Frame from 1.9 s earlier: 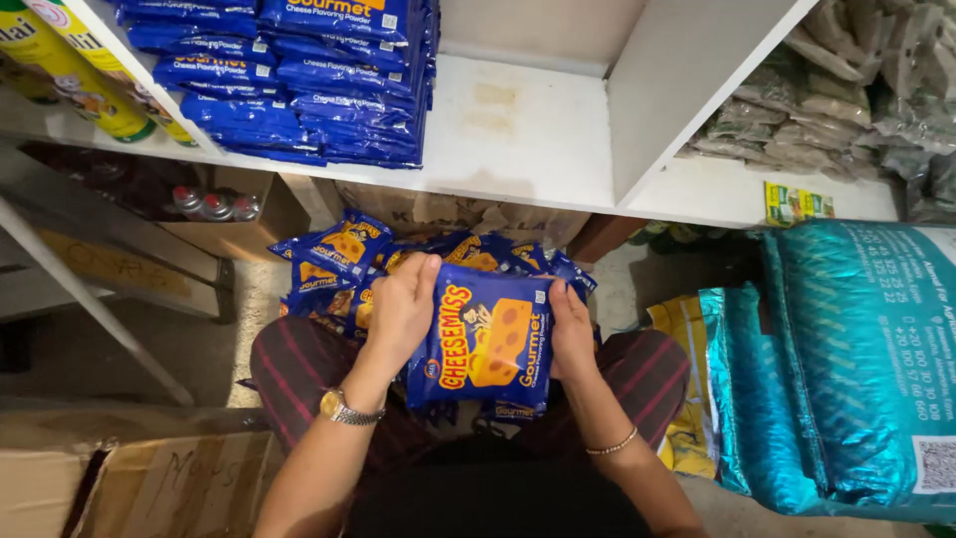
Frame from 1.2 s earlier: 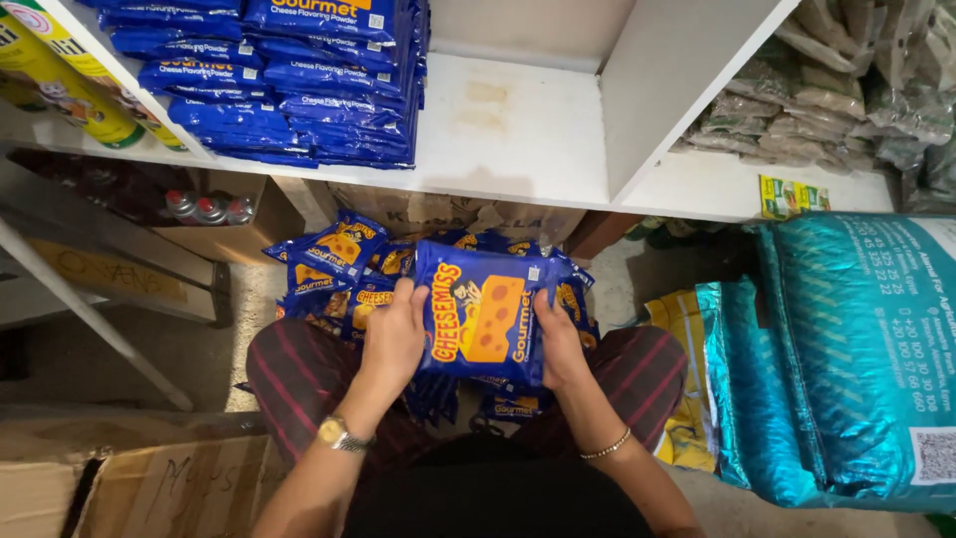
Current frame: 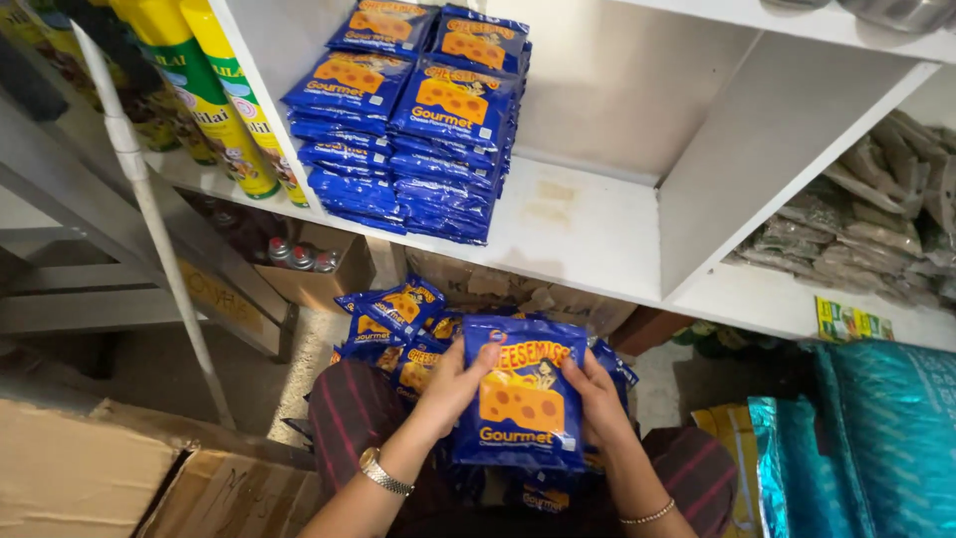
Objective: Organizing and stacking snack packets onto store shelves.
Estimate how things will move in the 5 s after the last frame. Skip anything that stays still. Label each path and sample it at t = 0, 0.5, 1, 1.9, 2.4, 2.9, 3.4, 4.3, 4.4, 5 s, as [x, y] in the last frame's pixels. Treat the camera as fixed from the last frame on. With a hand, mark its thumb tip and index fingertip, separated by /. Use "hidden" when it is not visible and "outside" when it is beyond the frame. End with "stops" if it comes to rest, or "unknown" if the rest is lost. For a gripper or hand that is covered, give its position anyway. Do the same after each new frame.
blue Cheesemiss cheese powder packet: [521, 392] [530, 375] [500, 363] [410, 102] [383, 47] [375, 47] [368, 50] [354, 58] stops
left hand: [491, 346]/[495, 337] [495, 354]/[486, 345] [469, 343]/[458, 340] [365, 127]/[340, 99] [336, 80]/[337, 66] [352, 88]/[354, 61] [426, 272]/[447, 243] [483, 405]/[474, 399] [475, 402]/[471, 400] [493, 347]/[497, 335]
right hand: [565, 361]/[555, 346] [588, 340]/[574, 332] [537, 377]/[560, 345] [468, 131]/[477, 87] [419, 81]/[434, 53] [397, 78]/[418, 46] [530, 259]/[518, 250] [483, 334]/[486, 330] [492, 328]/[492, 319] [562, 401]/[564, 357]

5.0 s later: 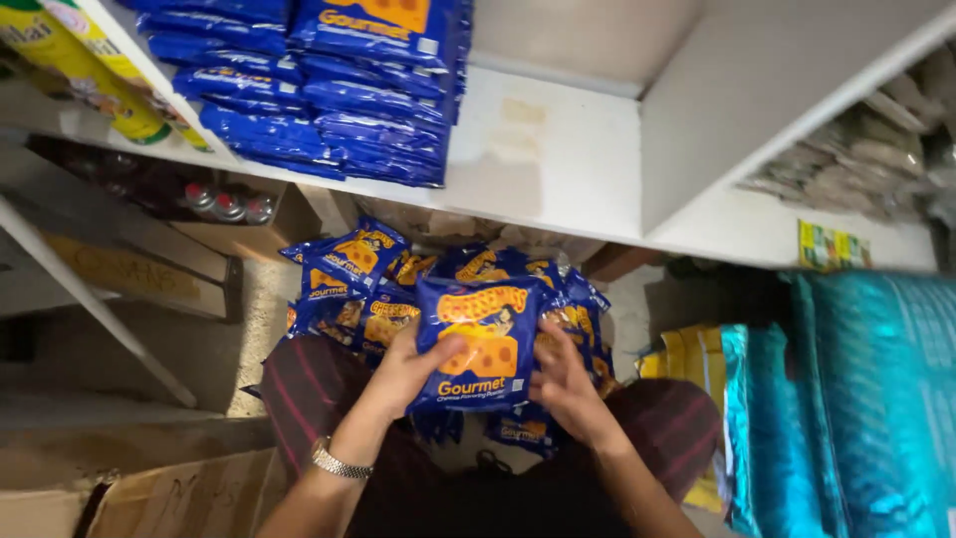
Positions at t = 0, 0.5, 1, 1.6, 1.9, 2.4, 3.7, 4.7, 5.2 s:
blue Cheesemiss cheese powder packet: [478, 344] [475, 376] [479, 385] [479, 366] [475, 359] [483, 341] [475, 379] [476, 387] [498, 342]
left hand: [456, 336]/[460, 316] [444, 315]/[448, 318] [442, 305]/[445, 322] [437, 299]/[452, 308] [444, 310]/[445, 313] [459, 319]/[442, 316] [509, 299]/[488, 300] [481, 304]/[461, 317] [441, 273]/[441, 290]
right hand: [536, 386]/[536, 333] [501, 373]/[503, 340] [531, 329]/[524, 334] [527, 341]/[511, 319] [517, 344]/[504, 326] [502, 356]/[502, 328] [494, 385]/[494, 343] [503, 395]/[499, 351] [516, 364]/[518, 327]

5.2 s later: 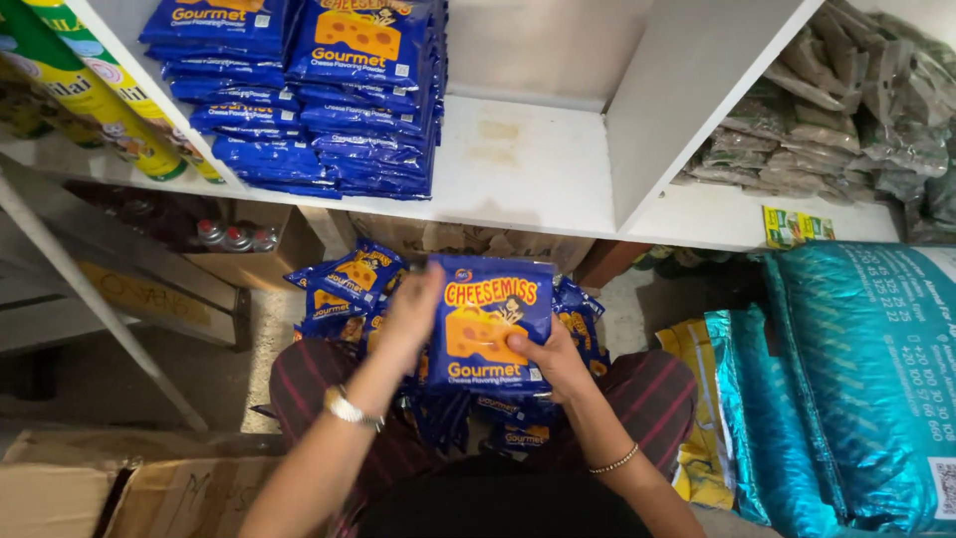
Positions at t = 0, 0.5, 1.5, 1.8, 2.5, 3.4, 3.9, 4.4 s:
blue Cheesemiss cheese powder packet: [491, 324] [498, 310] [518, 293] [518, 292] [517, 292] [480, 322] [473, 303] [448, 167]
left hand: [436, 264]/[437, 284] [464, 303]/[441, 318] [490, 338]/[491, 350] [500, 349]/[501, 361] [460, 324]/[464, 339] [460, 300]/[457, 289] [443, 273]/[452, 270] [392, 189]/[391, 177]
right hand: [508, 340]/[509, 310] [514, 322]/[518, 303] [536, 311]/[542, 296] [535, 310]/[541, 296] [536, 308]/[539, 291] [519, 311]/[526, 285] [508, 286]/[508, 263] [480, 172]/[482, 130]

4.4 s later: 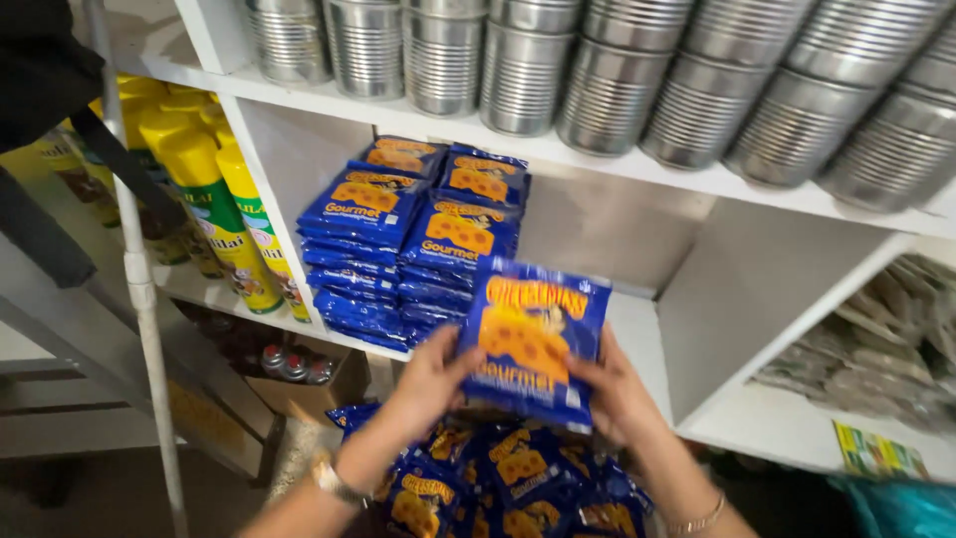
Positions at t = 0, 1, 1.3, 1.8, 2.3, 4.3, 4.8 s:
blue Cheesemiss cheese powder packet: [532, 338] [419, 150] [413, 150] hidden hidden [394, 155] [394, 155]
blue Cheesemiss cheese powder packet: hidden hidden hidden hidden hidden [568, 488] [883, 311]
left hand: [479, 352]/[476, 338] [391, 151]/[392, 156] [396, 172]/[396, 169] [447, 279]/[458, 266] outside [509, 482]/[500, 456] [719, 237]/[687, 207]
right hand: [565, 349]/[565, 309] [449, 165]/[454, 143] [446, 167]/[454, 150] [528, 270]/[525, 253] outside/[561, 535] [590, 502]/[596, 469] outside

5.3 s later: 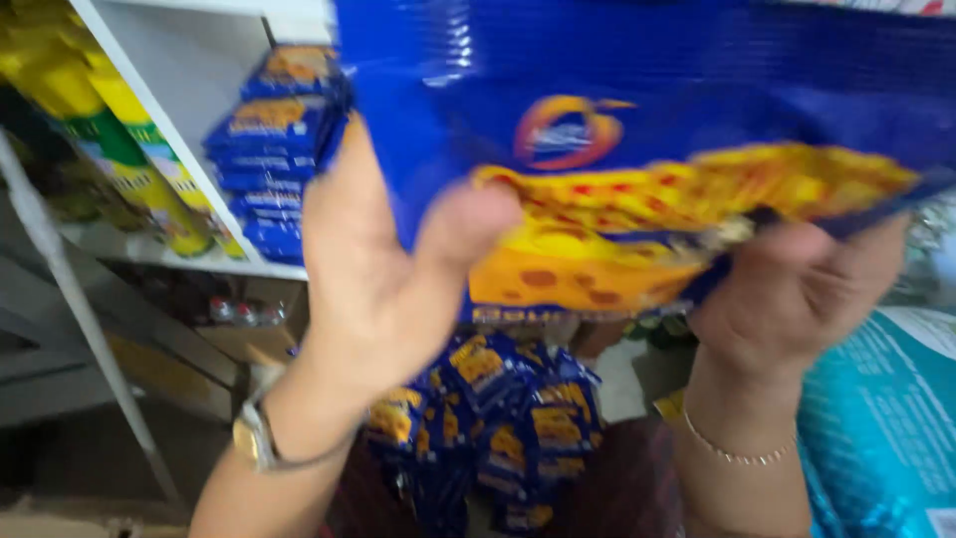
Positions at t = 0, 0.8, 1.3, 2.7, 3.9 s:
blue Cheesemiss cheese powder packet: [627, 179] [505, 343] [494, 371] [484, 305] [455, 231]
left hand: [513, 178]/[487, 130] [470, 276]/[485, 276] [480, 321]/[477, 311] [447, 318]/[435, 324] [414, 273]/[407, 241]
right hand: [769, 236]/[811, 142] [563, 283]/[554, 280] [548, 313]/[545, 310] [501, 341]/[523, 295] [495, 255]/[506, 213]

